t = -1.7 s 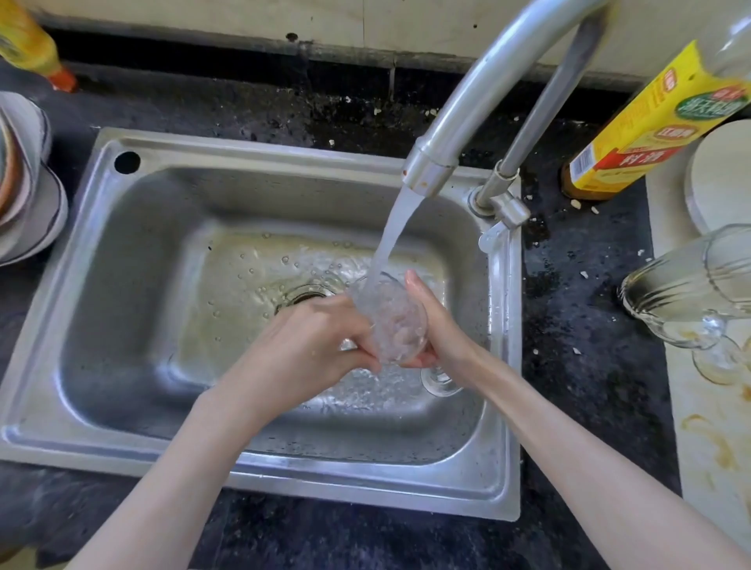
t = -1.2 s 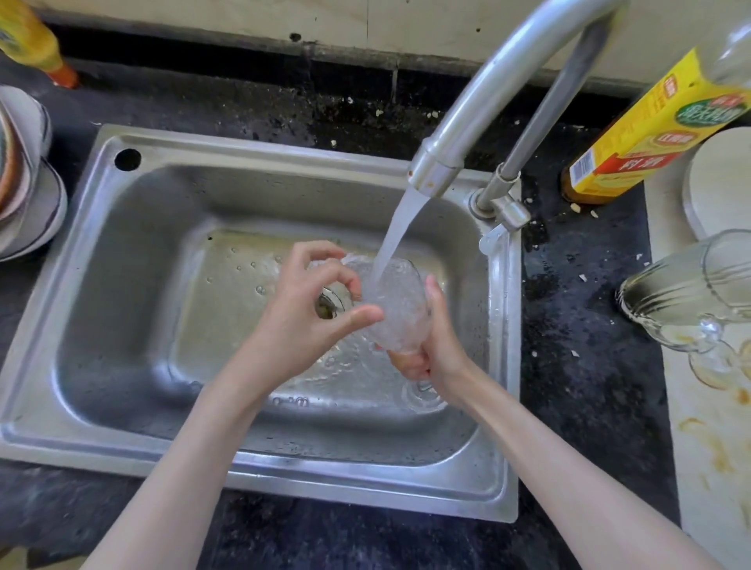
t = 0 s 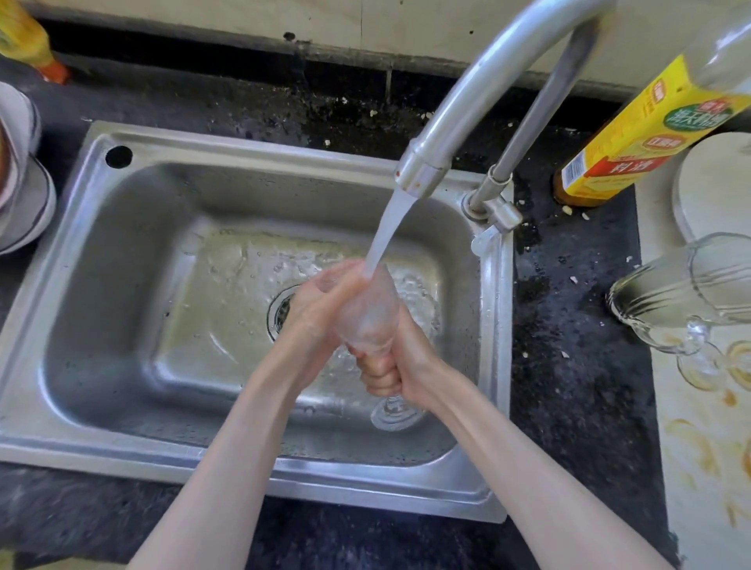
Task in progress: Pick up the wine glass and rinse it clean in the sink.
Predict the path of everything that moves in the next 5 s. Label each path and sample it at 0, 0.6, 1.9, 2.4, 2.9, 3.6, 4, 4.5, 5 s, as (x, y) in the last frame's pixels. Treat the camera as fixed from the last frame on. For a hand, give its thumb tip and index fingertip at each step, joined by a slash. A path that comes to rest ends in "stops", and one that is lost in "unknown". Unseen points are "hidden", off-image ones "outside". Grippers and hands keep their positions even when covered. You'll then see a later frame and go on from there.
clear stemmed wine glass: (373, 327) (380, 313) (322, 280) (309, 292) (313, 293) (304, 262) (334, 280) (353, 308) (356, 317)
left hand: (383, 272)/(378, 277) (399, 289)/(395, 262) (320, 223)/(342, 257) (277, 245)/(321, 287) (276, 253)/(326, 294) (308, 216)/(298, 240) (346, 250)/(332, 247) (374, 313)/(350, 264) (396, 339)/(354, 279)
right hand: (390, 282)/(379, 345) (404, 265)/(379, 337) (352, 326)/(340, 340) (352, 260)/(345, 274) (346, 293)/(341, 286) (347, 304)/(349, 312) (337, 309)/(349, 341) (365, 333)/(350, 317) (408, 294)/(388, 293)

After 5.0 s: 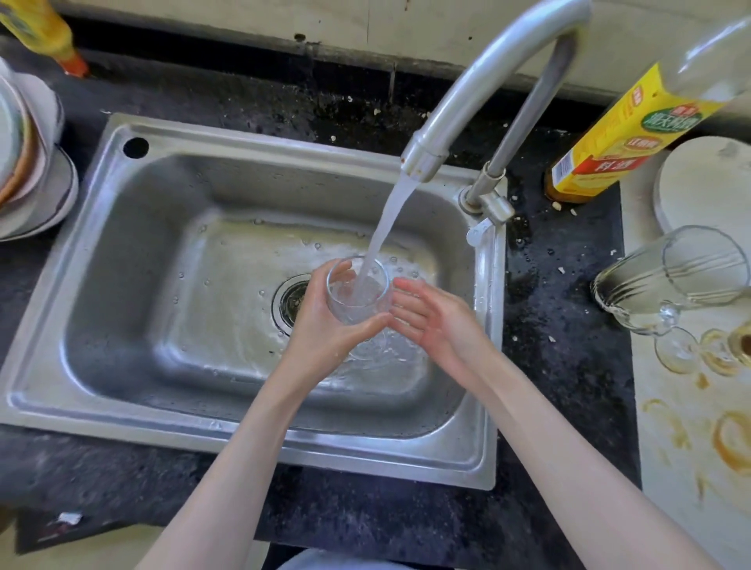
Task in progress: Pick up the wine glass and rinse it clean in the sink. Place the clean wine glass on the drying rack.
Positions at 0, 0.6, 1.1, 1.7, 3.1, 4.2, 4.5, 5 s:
clear stemmed wine glass: (359, 299) (371, 261) (377, 262) (393, 225) (430, 280) outside hidden hidden
faucet lever handle: (480, 232) (480, 232) (495, 228) (506, 195) hidden (501, 187) stops
left hand: (396, 318)/(357, 265) (414, 282)/(370, 213) (418, 280)/(374, 214) (437, 250)/(405, 171) (428, 358)/(395, 276) unknown
right hand: (407, 280)/(388, 278) (474, 245)/(456, 241) (497, 219)/(472, 214) (539, 191)/(498, 200) (467, 240)/(452, 241) unknown

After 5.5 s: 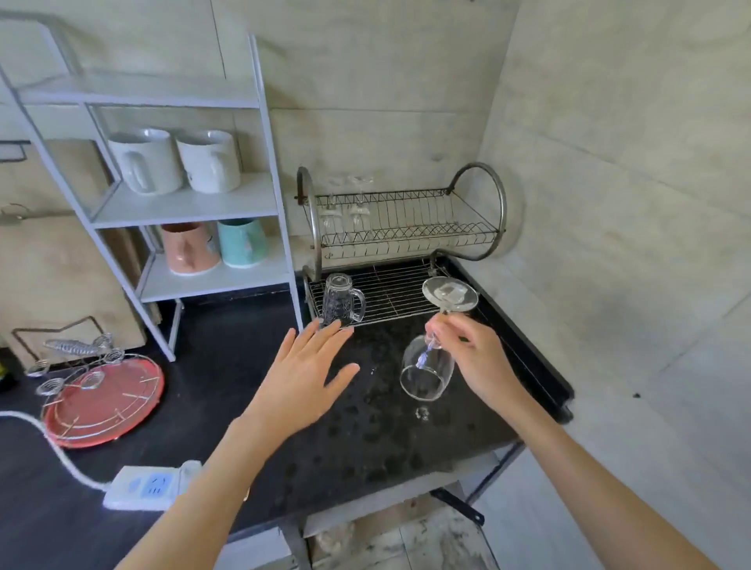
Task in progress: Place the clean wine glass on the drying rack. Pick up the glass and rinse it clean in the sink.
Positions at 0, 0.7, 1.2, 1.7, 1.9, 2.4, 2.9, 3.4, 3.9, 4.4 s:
clear stemmed wine glass: (433, 348) (412, 183) (386, 203) (387, 204) (388, 204) (388, 204) hidden hidden hidden hidden
left hand: (358, 365)/(351, 320) (391, 255)/(374, 227) (381, 264)/(368, 240) (382, 262)/(372, 231) (383, 258)/(370, 225) (366, 409)/(336, 379) outside unknown
right hand: (431, 324)/(423, 335) (411, 164)/(405, 172) (386, 187)/(379, 190) (389, 191)/(386, 188) (400, 198)/(400, 189) (393, 356)/(375, 310) outside unknown

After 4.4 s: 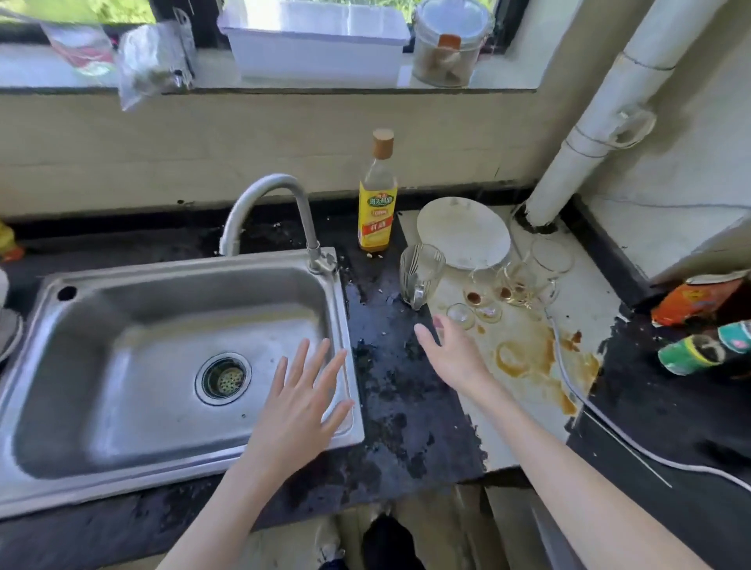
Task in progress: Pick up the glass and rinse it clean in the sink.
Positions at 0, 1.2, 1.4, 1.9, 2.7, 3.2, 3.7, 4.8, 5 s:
ribbed glass mug with handle: (420, 275) (270, 315) (268, 323) (263, 337) (259, 347) (272, 362) (259, 360) (267, 349) (263, 347)
faucet lever handle: (327, 261) (327, 261) (327, 261) (325, 276) (317, 282) stops
left hand: (350, 390)/(338, 360) (279, 330)/(249, 285) (274, 336)/(250, 298) (264, 345)/(242, 310) (263, 345)/(245, 320) (244, 338)/(261, 358) (243, 320)/(259, 332) (231, 295)/(252, 314) (224, 299)/(239, 308)
right hand: (415, 322)/(431, 308) (293, 312)/(286, 323) (326, 265)/(334, 255) (315, 299)/(319, 274) (286, 312)/(288, 314) (287, 328)/(281, 346) (273, 327)/(259, 342) (278, 329)/(265, 339) (259, 320)/(268, 314)

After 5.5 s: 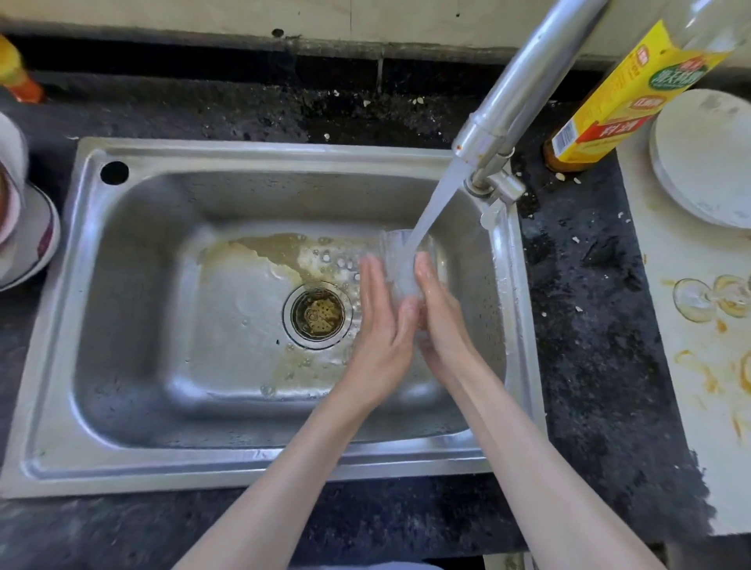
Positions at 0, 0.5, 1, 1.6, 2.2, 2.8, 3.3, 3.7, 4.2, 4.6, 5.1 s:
ribbed glass mug with handle: (405, 280) (380, 295) (413, 293) (415, 301) (401, 289) (398, 291) (384, 294) (361, 330) (353, 344) (373, 307) (384, 297)
left hand: (414, 293)/(375, 251) (343, 245)/(380, 251) (362, 273)/(372, 282) (383, 261)/(383, 255) (411, 314)/(379, 241) (420, 327)/(382, 245) (396, 328)/(380, 235) (382, 318)/(359, 296) (351, 313)/(376, 354) (395, 310)/(355, 265) (406, 331)/(367, 254)
right hand: (406, 250)/(390, 261) (395, 260)/(373, 266) (430, 251)/(406, 263) (436, 258)/(402, 268) (437, 279)/(416, 246) (430, 273)/(407, 251) (417, 269)/(370, 270) (414, 289)/(364, 339) (398, 307)/(385, 344) (419, 272)/(374, 289) (412, 308)/(399, 334)

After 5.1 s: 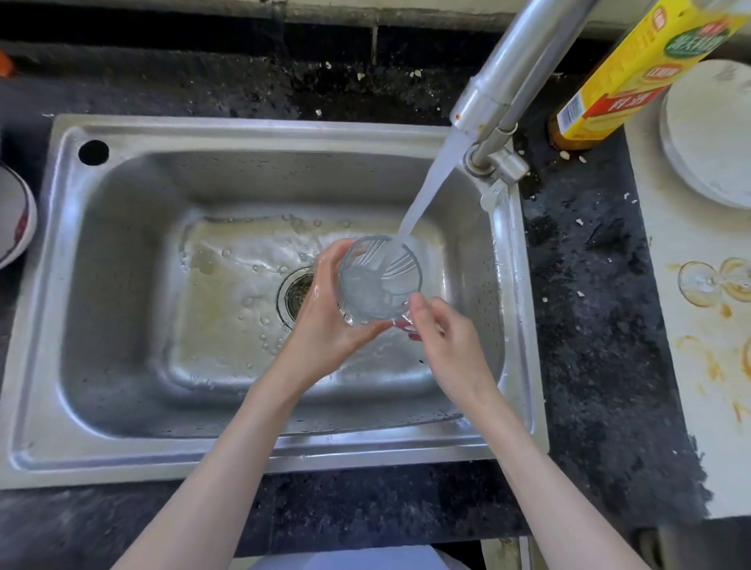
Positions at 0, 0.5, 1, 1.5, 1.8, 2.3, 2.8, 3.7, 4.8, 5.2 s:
ribbed glass mug with handle: (379, 282) (383, 276) (398, 279) (395, 276) (377, 295) (397, 283) (401, 280) (395, 282) (410, 274) (410, 279)
left hand: (402, 318)/(360, 237) (401, 318)/(364, 236) (384, 313)/(362, 251) (387, 321)/(381, 303) (404, 327)/(406, 306) (417, 317)/(433, 294) (408, 274)/(436, 262) (431, 291)/(434, 273) (428, 298)/(446, 273) (435, 264)/(457, 255)
right hand: (409, 294)/(395, 321) (413, 301)/(418, 325) (436, 289)/(442, 311) (434, 277)/(437, 307) (417, 293)/(423, 325) (447, 249)/(393, 265) (436, 240)/(414, 243) (444, 226)/(398, 254) (454, 240)/(400, 264) (450, 244)/(439, 222)

